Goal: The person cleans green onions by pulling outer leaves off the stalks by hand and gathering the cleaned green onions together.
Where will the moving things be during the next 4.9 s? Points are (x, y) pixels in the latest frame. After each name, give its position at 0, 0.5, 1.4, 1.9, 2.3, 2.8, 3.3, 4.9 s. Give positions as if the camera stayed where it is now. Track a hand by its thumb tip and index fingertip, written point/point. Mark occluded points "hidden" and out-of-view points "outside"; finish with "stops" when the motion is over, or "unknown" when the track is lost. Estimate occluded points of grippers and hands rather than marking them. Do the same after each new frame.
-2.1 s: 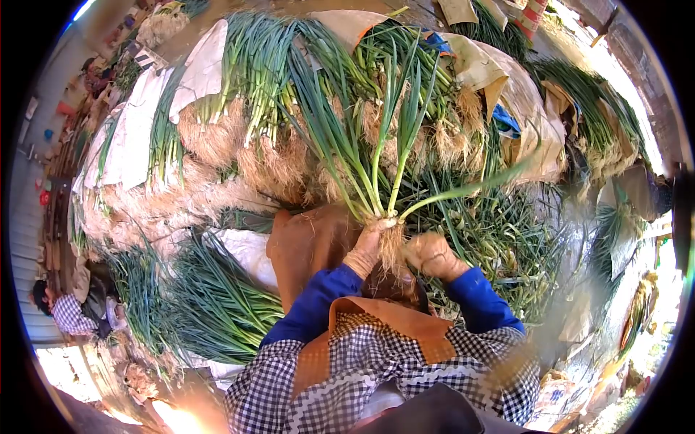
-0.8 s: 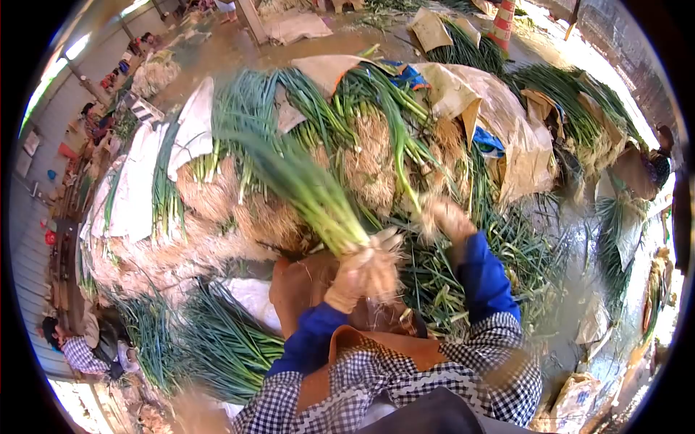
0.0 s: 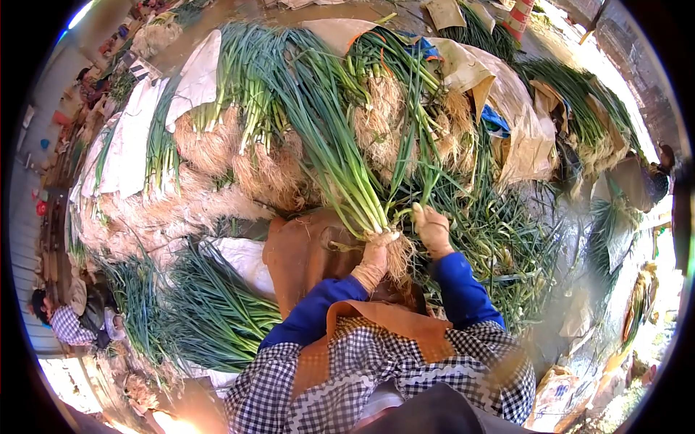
single green onion: (400, 174) (412, 175) (405, 165) (384, 185) (383, 181) (387, 180) (383, 180) hidden
left hand: (392, 234)/(393, 227) (393, 238)/(392, 229) (386, 235)/(389, 225) (377, 233)/(385, 225) (378, 232)/(385, 224) (388, 232)/(395, 227) (389, 232)/(393, 223) (393, 236)/(398, 227)
right hand: (418, 206)/(418, 213) (499, 238)/(506, 235) (402, 202)/(392, 200) (427, 215)/(433, 224) (384, 222)/(375, 220) (411, 219)/(412, 226) (412, 233)/(416, 245) (463, 249)/(467, 246)

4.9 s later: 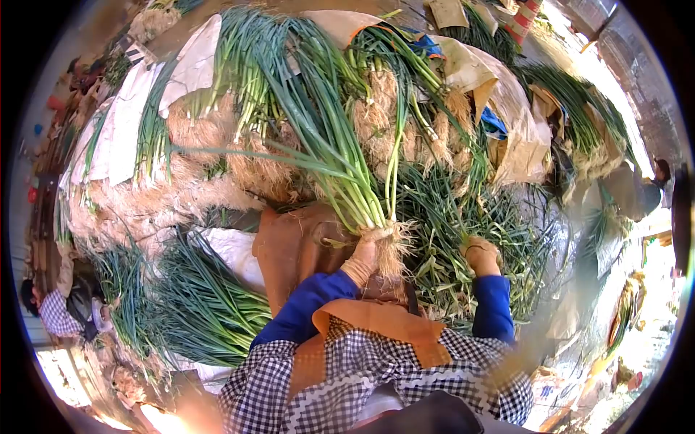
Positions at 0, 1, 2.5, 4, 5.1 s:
bunch of green onions: (347, 168) (343, 164) (341, 164) (338, 167) (326, 156)
left hand: (389, 232)/(394, 223) (385, 230)/(390, 219) (385, 229)/(388, 215) (380, 225)/(387, 219) (362, 231)/(381, 214)
right hand: (457, 249)/(461, 246) (417, 190)/(417, 192) (379, 157)/(382, 165) (380, 191)/(383, 193) (453, 137)/(450, 132)

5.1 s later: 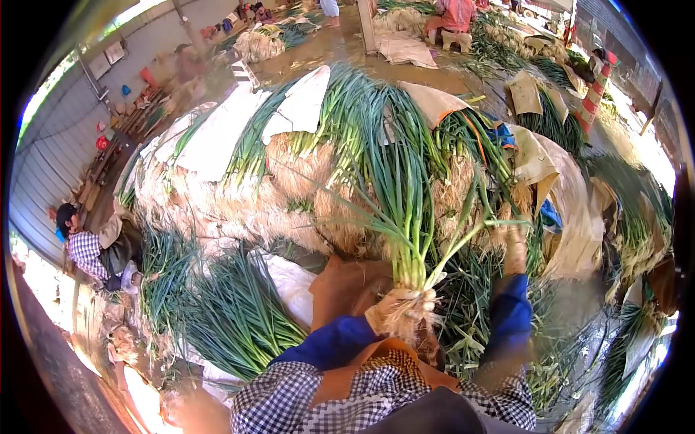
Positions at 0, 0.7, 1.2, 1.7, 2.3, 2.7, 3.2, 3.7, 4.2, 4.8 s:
bunch of green onions: (404, 222) (427, 217) (420, 239) (419, 230) (418, 230) (414, 223) (415, 227) (413, 230) (420, 233) (420, 237)
single green onion: hidden (486, 192) (464, 248) (459, 240) (457, 236) (458, 225) (460, 228) (456, 237) (457, 239) (458, 247)
left hand: (417, 291)/(437, 281) (436, 292)/(447, 282) (442, 306)/(452, 299) (422, 286)/(438, 283) (422, 285)/(436, 282) (420, 287)/(433, 284) (425, 289)/(434, 290) (420, 283)/(436, 281) (430, 293)/(438, 284) (432, 295)/(444, 287)
right hand: (512, 226)/(510, 221) (490, 221)/(496, 217) (463, 268)/(448, 272) (471, 279)/(468, 270) (475, 318)/(479, 322) (442, 266)/(429, 265) (441, 273)/(440, 274) (472, 302)/(477, 304) (444, 281)/(450, 280) (465, 287)/(454, 279)

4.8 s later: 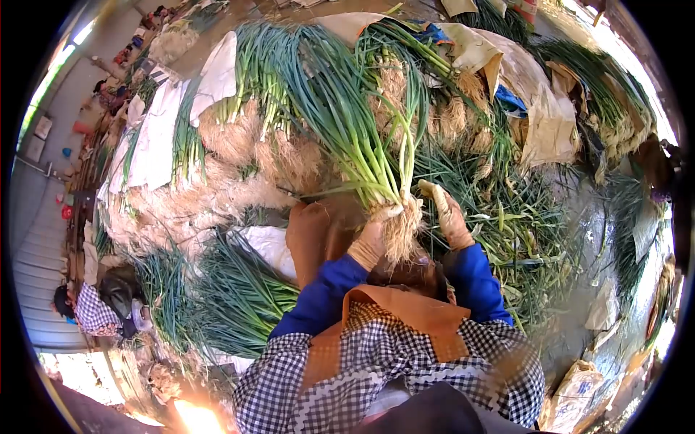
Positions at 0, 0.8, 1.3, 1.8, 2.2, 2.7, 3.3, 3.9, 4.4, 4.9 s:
bunch of green onions: (364, 152) (350, 126) (335, 118) (190, 160) (138, 211) (141, 369) (273, 330) (256, 305) stops
left hand: (398, 207)/(409, 196) (339, 166)/(366, 141) (306, 148)/(340, 116) (121, 266)/(121, 228) (95, 319)/(86, 293) (138, 385)/(126, 375) (321, 341)/(321, 334) (291, 335)/(273, 331) (290, 331)/(280, 326) (264, 284)/(263, 279)
right hand: (433, 190)/(420, 186) (389, 234)/(388, 209) (420, 228)/(428, 193) (410, 209)/(410, 198) (267, 254)/(252, 247) (352, 185)/(350, 176) (417, 200)/(423, 199) (400, 221)/(397, 209) (497, 260)/(499, 249) (490, 120)/(499, 120)

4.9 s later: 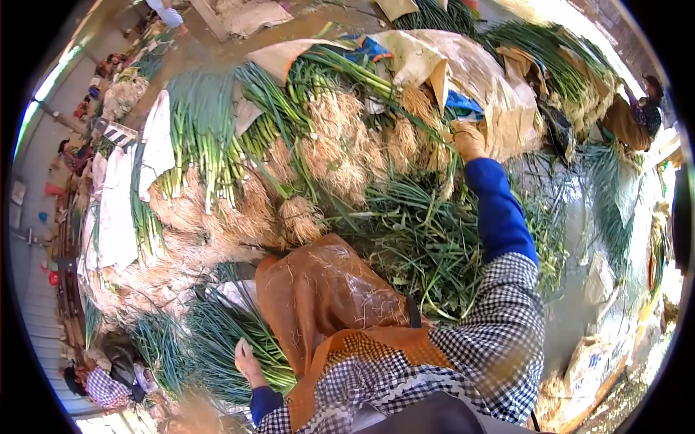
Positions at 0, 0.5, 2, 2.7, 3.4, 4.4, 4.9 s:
bunch of green onions: (375, 81) (352, 81) (364, 189) (365, 183) (360, 197) stops
left hand: (245, 344)/(244, 340) (299, 265)/(300, 253) (366, 243)/(376, 250) (379, 257)/(384, 253) (358, 250)/(379, 252) (378, 257)/(375, 249) (363, 253)/(374, 250)
right hand: (439, 137)/(449, 134) (378, 101)/(385, 100) (434, 253)/(438, 245) (376, 200)/(371, 198) (466, 262)/(464, 259) (388, 251)/(395, 259) (366, 201)/(363, 204)

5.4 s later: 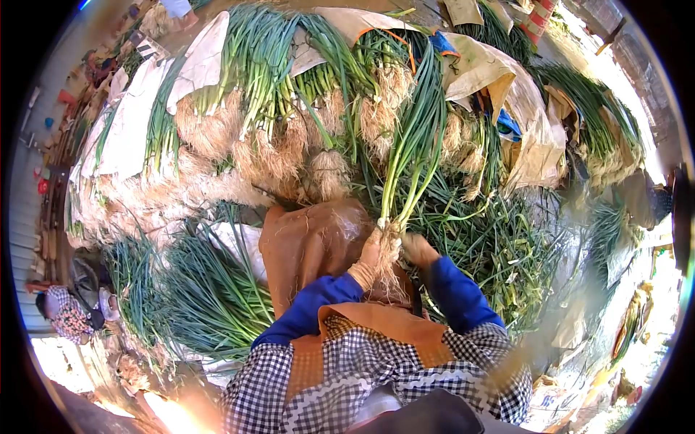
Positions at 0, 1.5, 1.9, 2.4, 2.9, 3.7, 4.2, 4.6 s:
bunch of green onions: (407, 174) (414, 173) (420, 175) (422, 177) (419, 178) (427, 177) (418, 167) (422, 170)
left hand: (380, 222)/(399, 227) (389, 226)/(401, 227) (385, 228)/(404, 226) (400, 238)/(402, 233) (398, 226)/(397, 221) (402, 230)/(401, 221) (387, 210)/(388, 202) (397, 219)/(395, 208)
right hand: (400, 238)/(394, 237) (422, 267)/(425, 266) (429, 196)/(422, 196) (429, 197)/(420, 195) (456, 226)/(455, 223) (425, 248)/(419, 246) (445, 299)/(437, 296) (412, 229)/(411, 225)

